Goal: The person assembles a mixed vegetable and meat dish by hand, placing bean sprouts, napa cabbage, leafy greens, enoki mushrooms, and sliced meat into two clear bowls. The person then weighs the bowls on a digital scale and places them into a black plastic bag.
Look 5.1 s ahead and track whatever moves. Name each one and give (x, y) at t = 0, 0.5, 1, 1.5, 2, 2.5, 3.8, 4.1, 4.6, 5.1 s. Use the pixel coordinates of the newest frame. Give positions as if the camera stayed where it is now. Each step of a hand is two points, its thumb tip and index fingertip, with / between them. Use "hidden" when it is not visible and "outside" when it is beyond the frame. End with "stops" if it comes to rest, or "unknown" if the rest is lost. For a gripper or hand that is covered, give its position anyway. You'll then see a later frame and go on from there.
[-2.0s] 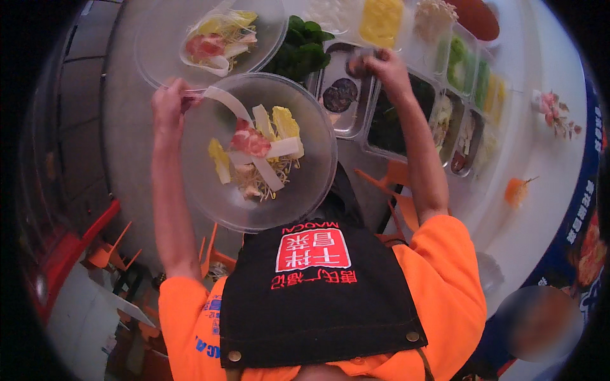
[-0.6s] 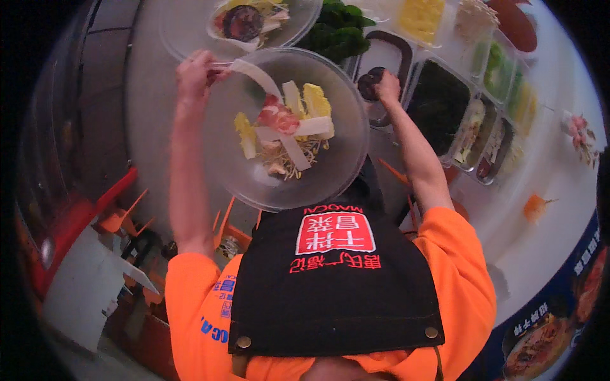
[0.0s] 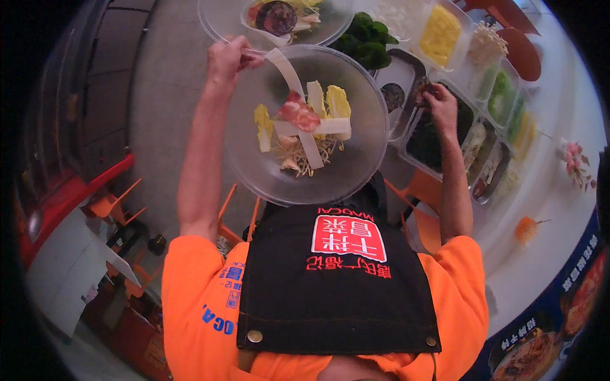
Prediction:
clear plastic bowl: (307, 125) (304, 126) (297, 127) (297, 124) (301, 112) (300, 110) (298, 105) (300, 102) (298, 98) (271, 122)
clear plastic bowl: (276, 13) (272, 6) (262, 2) outside outside outside outside outside outside (152, 90)
dark round slice: (276, 18) (272, 17) (263, 18) (268, 14) outside outside outside outside (260, 2) (169, 94)
dark round slice: (421, 92) (300, 146) (296, 150) (295, 147) (295, 135) (294, 134) (293, 128) (292, 126) (302, 122) (289, 136)
small white food pieces: hidden hidden (381, 25) (383, 19) outside outside outside outside hidden hidden
small white food pieces: hidden hidden hidden hidden hidden (394, 28) (412, 17) (420, 12) (355, 51) hidden
left hand: (245, 42)/(249, 45) (238, 43)/(241, 47) (223, 46)/(229, 45) (231, 40)/(220, 36) (250, 18)/(241, 11) (244, 23)/(236, 18) (245, 16)/(236, 14) (247, 14)/(240, 12) (231, 27)/(233, 34) (175, 122)/(176, 125)
right hand: (425, 92)/(424, 86) (407, 82)/(402, 74) (376, 24)/(376, 17) (376, 15)/(376, 14) outside (390, 33)/(394, 23) (411, 15)/(410, 10) (422, 12)/(420, 5) (333, 47)/(317, 26) outside

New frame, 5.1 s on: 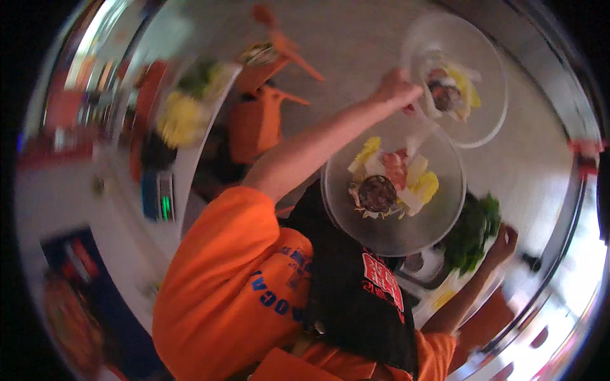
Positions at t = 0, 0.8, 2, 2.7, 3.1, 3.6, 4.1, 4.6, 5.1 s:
clear plastic bowl: (394, 184) (294, 190) (266, 135) (298, 164) (292, 158) (261, 145) (254, 191) (324, 198) (339, 195)
clear plastic bowl: (455, 81) (154, 77) (167, 102) (178, 159) (169, 169) (160, 203) (223, 338) (403, 337) (483, 293)
dark round slice: (444, 95) (174, 94) (179, 106) (196, 162) (189, 167) (163, 207) (230, 314) (391, 312) (460, 275)
dark round slice: (376, 193) (309, 217) (278, 148) (314, 171) (312, 161) (292, 149) (289, 157) (318, 155) (316, 151)
green bok choy: hidden hidden (144, 68) (167, 159) (162, 167) (150, 194) (224, 346) (411, 345) (494, 299)
green bok choy: hidden hidden hidden (238, 49) (215, 22) (254, 157) (279, 197) (339, 188) (352, 172)
left hand: (415, 91)/(411, 90) (164, 153)/(170, 149) (171, 145)/(169, 147) (203, 199)/(205, 202) (192, 205)/(199, 202) (191, 230)/(189, 239) (264, 321)/(266, 312) (427, 278)/(423, 270) (480, 220)/(476, 217)
right hand: (501, 221)/(503, 222) (374, 20)/(366, 8) (183, 19)/(188, 25) (247, 48)/(246, 45) (229, 14)/(226, 17) (176, 69)/(158, 78) (195, 139)/(205, 161) (246, 205)/(267, 221) (270, 239)/(298, 241)

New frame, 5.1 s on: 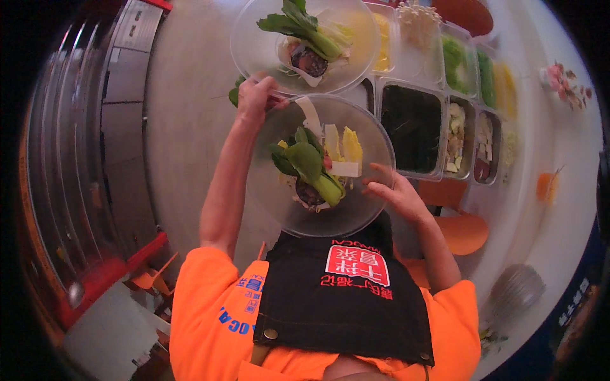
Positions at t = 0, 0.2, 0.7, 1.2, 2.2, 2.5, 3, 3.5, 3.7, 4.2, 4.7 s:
clear plastic bowl: (321, 165) (322, 161) (307, 172) (309, 168) (309, 154) (309, 156) (305, 158) (312, 148) (316, 147) (307, 151) (309, 151)
clear plastic bowl: (305, 38) (294, 42) (256, 60) (262, 56) (274, 44) (273, 49) (268, 51) (281, 48) (291, 42) (285, 34) (287, 30)
dark round slice: (310, 61) (297, 63) (266, 77) (274, 73) (281, 61) (279, 66) (277, 68) (286, 54) (295, 49) stops
dark round slice: (310, 191) (313, 191) (310, 200) (310, 196) (300, 181) (300, 184) (301, 185) (302, 175) (304, 174) (301, 179) (302, 181)
green bok choy: (300, 28) (284, 31) (251, 47) (259, 43) (258, 30) (257, 34) (253, 36) (274, 39) (274, 33) (275, 19) (274, 14)
green bok choy: (308, 166) (308, 164) (295, 176) (295, 171) (295, 156) (296, 159) (292, 160) (300, 148) (304, 148) (296, 150) (298, 150)
yellow vegetable slice: hidden hidden (371, 63) (381, 65) (291, 44) (289, 48) (283, 50) (301, 42) (311, 38) (301, 36) (302, 33)
yellow vegetable slice: hidden hidden hidden hidden (362, 12) (386, 78) (384, 64) (349, 95) (320, 131) stops
dark green kelp strip: hidden hidden hidden hidden hidden hidden hidden hidden hidden (400, 130) (420, 117)
left hand: (273, 82)/(274, 84) (261, 88)/(262, 92) (235, 108)/(235, 103) (241, 100)/(237, 95) (250, 85)/(245, 80) (248, 88)/(242, 84) (244, 89)/(240, 87) (255, 75)/(258, 82) (261, 68)/(263, 74) (252, 70)/(253, 74) (252, 68)/(253, 74)
right hand: (372, 185)/(371, 167) (383, 167)/(374, 153) (373, 67)/(371, 65) (387, 68)/(389, 66) (363, 23)/(360, 24) (386, 78)/(388, 76) (383, 70)/(382, 69) (362, 76)/(354, 66) (412, 88)/(411, 79) (403, 135)/(402, 123) (417, 119)/(414, 123)

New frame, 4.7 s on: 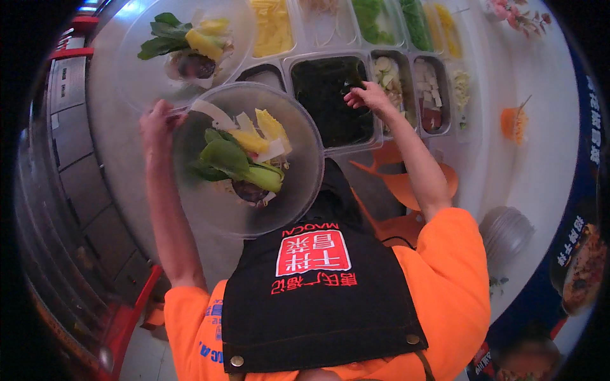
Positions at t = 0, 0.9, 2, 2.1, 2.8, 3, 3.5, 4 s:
clear plastic bowl: (187, 48) (188, 35) (184, 41) (186, 41) (201, 29) (209, 33) (216, 43) (215, 27)
dark round slice: (196, 67) (197, 56) (191, 60) (193, 59) (207, 50) (209, 49) (208, 45) (218, 47)
dark round slice: (250, 190) (244, 191) (241, 191) (242, 190) (242, 187) (241, 187) (237, 185) (252, 185)
green bok choy: (169, 37) (171, 27) (169, 28) (171, 28) (187, 18) (189, 19) (193, 15) (197, 12)
yellow vegetable slice: (203, 44) (210, 29) (208, 39) (209, 38) (228, 32) (232, 31) (231, 33) (236, 27)
dark green kelp strip: (354, 84) (222, 34) (222, 50) (224, 50) (242, 45) (243, 45) (241, 44) (251, 42)
dark green kelp strip: hidden (324, 64) (348, 76) (349, 75) (366, 73) (363, 74) (260, 138) (270, 134)
left hand: (165, 102)/(169, 107) (167, 92)/(171, 95) (160, 97)/(163, 100) (161, 97)/(164, 99) (175, 83)/(179, 85) (180, 79)/(182, 82) stops
right hand: (351, 87)/(349, 92) (319, 66)/(326, 44) (350, 81)/(348, 73) (350, 80)/(348, 73) (374, 73)/(378, 65) (371, 79)/(380, 65) (341, 121)/(337, 111) (387, 104)/(394, 91)

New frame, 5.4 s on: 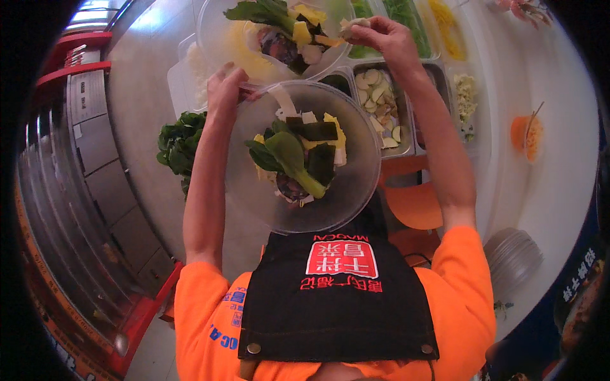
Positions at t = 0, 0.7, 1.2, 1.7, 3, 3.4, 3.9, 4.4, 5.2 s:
clear plastic bowl: (303, 157) (295, 158) (291, 161) (293, 158) (290, 167) (300, 161) (302, 160) (295, 164) (285, 167)
clear plastic bowl: (274, 32) (257, 36) (249, 42) (255, 42) (242, 52) (259, 41) (269, 34) (253, 48) (238, 52)
dark round slice: (278, 47) (257, 49) (252, 55) (257, 56) (243, 63) (264, 52) (266, 47) (249, 53) (237, 66)
green bok choy: (262, 13) (245, 18) (238, 23) (241, 27) (227, 34) (251, 23) (256, 18) (236, 27) (222, 36)
green bok choy: (288, 161) (278, 162) (275, 165) (276, 159) (273, 170) (283, 164) (291, 162) (278, 167) (271, 170)
yellow vegetable slice: (302, 33) (285, 33) (276, 36) (280, 37) (267, 47) (291, 39) (285, 39) (279, 38) (263, 47)
dark green kelp strip: (310, 29) (302, 39) (293, 40) (297, 42) (286, 51) (289, 49) (293, 47) (298, 45) (280, 51)
dark green kelp strip: (317, 141) (307, 140) (303, 141) (305, 139) (289, 139) (297, 134) (302, 131) (293, 136) (280, 138)
handful of pale mushroom slices: (351, 29) (289, 57) (282, 58) (286, 60) (274, 67) (293, 61) (297, 57) (284, 63) (268, 69)
beige tofu skin strips: hidden (400, 64) (388, 103) (415, 94) (309, 136) (322, 132) (328, 131) (316, 134) (306, 136)
pale zucchini slices: hidden hidden hidden hidden (379, 94) (305, 29) (299, 34) (402, 47) (387, 97)
left hand: (243, 74)/(247, 69) (230, 80)/(229, 75) (219, 86)/(222, 84) (226, 83)/(229, 86) (216, 96)/(219, 97) (236, 82)/(232, 75) (241, 77)/(233, 68) (225, 86)/(228, 85) (213, 100)/(216, 102)
right hand: (358, 29)/(354, 27) (421, 67)/(417, 61) (389, 111)/(388, 99) (414, 97)/(416, 84) (382, 100)/(385, 92) (322, 35)/(322, 33) (302, 40)/(304, 25) (391, 52)/(390, 45) (387, 97)/(393, 94)

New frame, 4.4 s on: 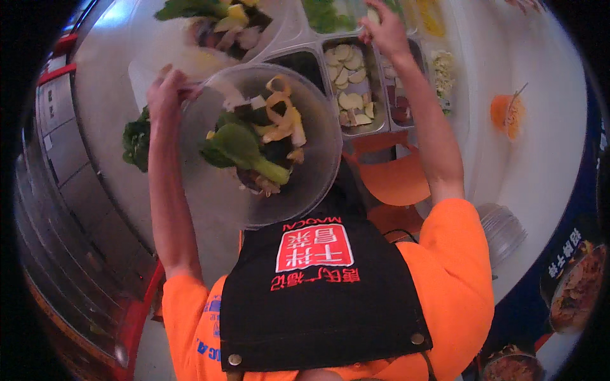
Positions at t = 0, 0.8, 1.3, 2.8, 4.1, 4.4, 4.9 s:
clear plastic bowl: (259, 146) (249, 149) (256, 146) (246, 172) (246, 173) (246, 172) (241, 168)
clear plastic bowl: (210, 27) (194, 33) (192, 36) (161, 58) (164, 65) (166, 60) (162, 58)
dark round slice: (205, 33) (193, 48) (196, 49) hidden hidden hidden hidden
green bok choy: (191, 8) (176, 19) (176, 22) (147, 48) (144, 54) (143, 53) (136, 52)
green bok choy: (242, 150) (235, 155) (240, 155) (230, 180) (229, 182) (232, 178) (230, 172)
yellow vegetable slice: (237, 14) (220, 25) (222, 24) (190, 45) (190, 53) (191, 51) hidden
dark green kelp strip: (257, 19) (239, 27) (242, 26) (209, 41) (206, 48) (208, 46) hidden
dark green kelp strip: (255, 116) (242, 119) (249, 118) (230, 140) (229, 142) (232, 141) hidden
handful of pale mushroom slices: (243, 39) (227, 48) (230, 47) (202, 66) (203, 73) (202, 71) (199, 66)
beige tofu skin strips: (280, 111) (270, 114) (274, 112) (253, 137) (251, 138) (252, 137) (252, 132)
pale zucchini slices: (373, 17) (356, 68) (302, 162) (295, 180) (294, 181) stops
enoki mushroom bunch: hidden hidden hidden outside (163, 79) (164, 74) (155, 75)
left hand: (181, 71)/(185, 70) (169, 87)/(173, 89) (175, 86)/(179, 89) (152, 122)/(147, 113) (154, 126)/(151, 118) (153, 123)/(150, 115) (150, 116)/(155, 108)
right hand: (361, 22)/(360, 15) (357, 68)/(362, 65) (326, 42)/(330, 38) outside (279, 5)/(281, 3) (285, 4)/(284, 5) (281, 15)/(274, 11)

